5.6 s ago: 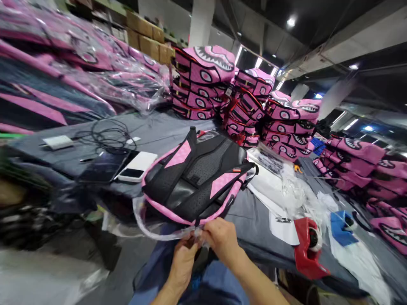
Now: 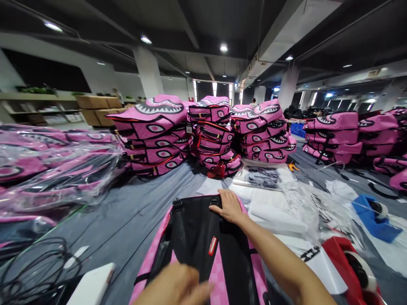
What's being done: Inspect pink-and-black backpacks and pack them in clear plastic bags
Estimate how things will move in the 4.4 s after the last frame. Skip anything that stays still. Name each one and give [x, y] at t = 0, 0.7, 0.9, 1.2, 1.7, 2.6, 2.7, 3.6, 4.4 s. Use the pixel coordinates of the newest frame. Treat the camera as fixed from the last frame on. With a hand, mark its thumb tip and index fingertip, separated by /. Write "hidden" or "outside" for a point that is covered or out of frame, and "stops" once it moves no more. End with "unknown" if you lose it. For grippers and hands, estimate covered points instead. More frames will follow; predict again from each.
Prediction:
pink-and-black backpack: [202, 250] [203, 273] [204, 282] [202, 267] [201, 256] [195, 266] [197, 264] [204, 258] [203, 235]
left hand: [204, 275]/[183, 295] [186, 236]/[186, 224] [193, 235]/[191, 227] [197, 213]/[190, 207] [203, 225]/[201, 214] [212, 274]/[215, 271] [210, 271]/[215, 263] [211, 288]/[207, 254] [219, 247]/[219, 225]
right hand: [208, 207]/[214, 193] [219, 237]/[216, 224] [215, 232]/[215, 221] [206, 216]/[212, 204] [205, 223]/[202, 214] [195, 287]/[187, 283] outside [212, 237]/[217, 219] [254, 191]/[256, 194]

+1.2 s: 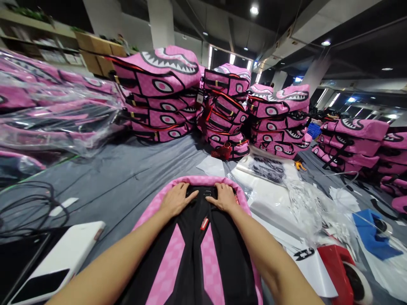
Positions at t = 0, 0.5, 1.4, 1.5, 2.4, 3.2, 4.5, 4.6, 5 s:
pink-and-black backpack: [194, 244] [195, 234] [190, 245] [191, 243] [198, 237] [201, 214] stops
left hand: [197, 191]/[190, 183] [202, 204]/[201, 193] [205, 256]/[208, 253] [204, 252]/[209, 245] [202, 268]/[202, 234] [215, 229]/[219, 209] stops
right hand: [205, 196]/[214, 186] [205, 203]/[202, 193] [188, 269]/[180, 263] outside [210, 219]/[217, 201] [256, 182]/[258, 185] [260, 178]/[261, 176] [258, 179]/[259, 178] [253, 182]/[255, 182]

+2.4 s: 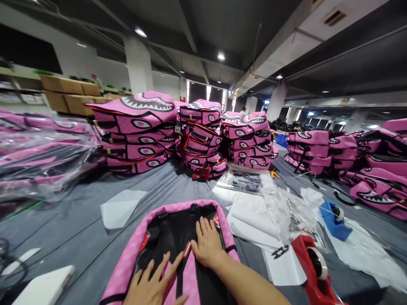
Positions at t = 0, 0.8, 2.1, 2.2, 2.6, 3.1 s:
pink-and-black backpack: [178, 258] [180, 235] [181, 238] [182, 236] [180, 234] [181, 238]
clear plastic bag: [247, 182] [240, 185] [240, 185] [239, 187] [238, 188] [238, 192]
left hand: [183, 289]/[182, 255] [196, 247]/[198, 225] stops
right hand: [189, 237]/[196, 219] [236, 195]/[238, 197] [237, 190]/[238, 189] [235, 191]/[237, 190] [232, 196]/[235, 195] [239, 162]/[241, 163]

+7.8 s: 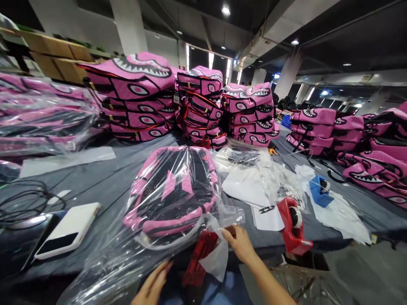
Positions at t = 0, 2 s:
clear plastic bag: [162, 220] [180, 189]
right hand: [222, 226]/[224, 228] [224, 192]/[219, 190]

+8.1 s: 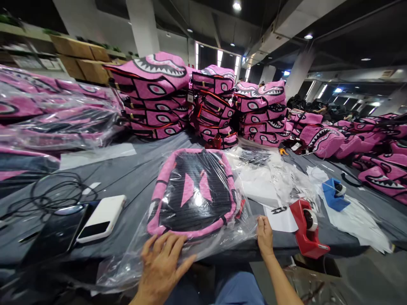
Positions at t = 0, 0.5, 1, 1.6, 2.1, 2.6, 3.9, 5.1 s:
clear plastic bag: [191, 210] [193, 207] [191, 206] [191, 207] [192, 207] [192, 206] [195, 200] [197, 202]
left hand: [188, 252]/[182, 237] [185, 239]/[184, 241] [192, 227]/[182, 239] [190, 231]/[181, 241] unknown
right hand: [259, 217]/[255, 220] [261, 216]/[256, 220] [256, 213]/[253, 220] [326, 239]/[324, 245] [320, 236]/[323, 244] [257, 234]/[255, 243] [206, 240]/[210, 225] unknown

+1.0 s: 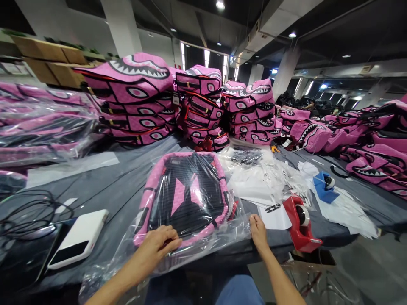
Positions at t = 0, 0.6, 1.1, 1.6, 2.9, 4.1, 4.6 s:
right hand: [250, 214]/[248, 221] [319, 234]/[318, 239] [314, 231]/[317, 238] [250, 237]/[250, 245] [199, 248]/[203, 231] unknown

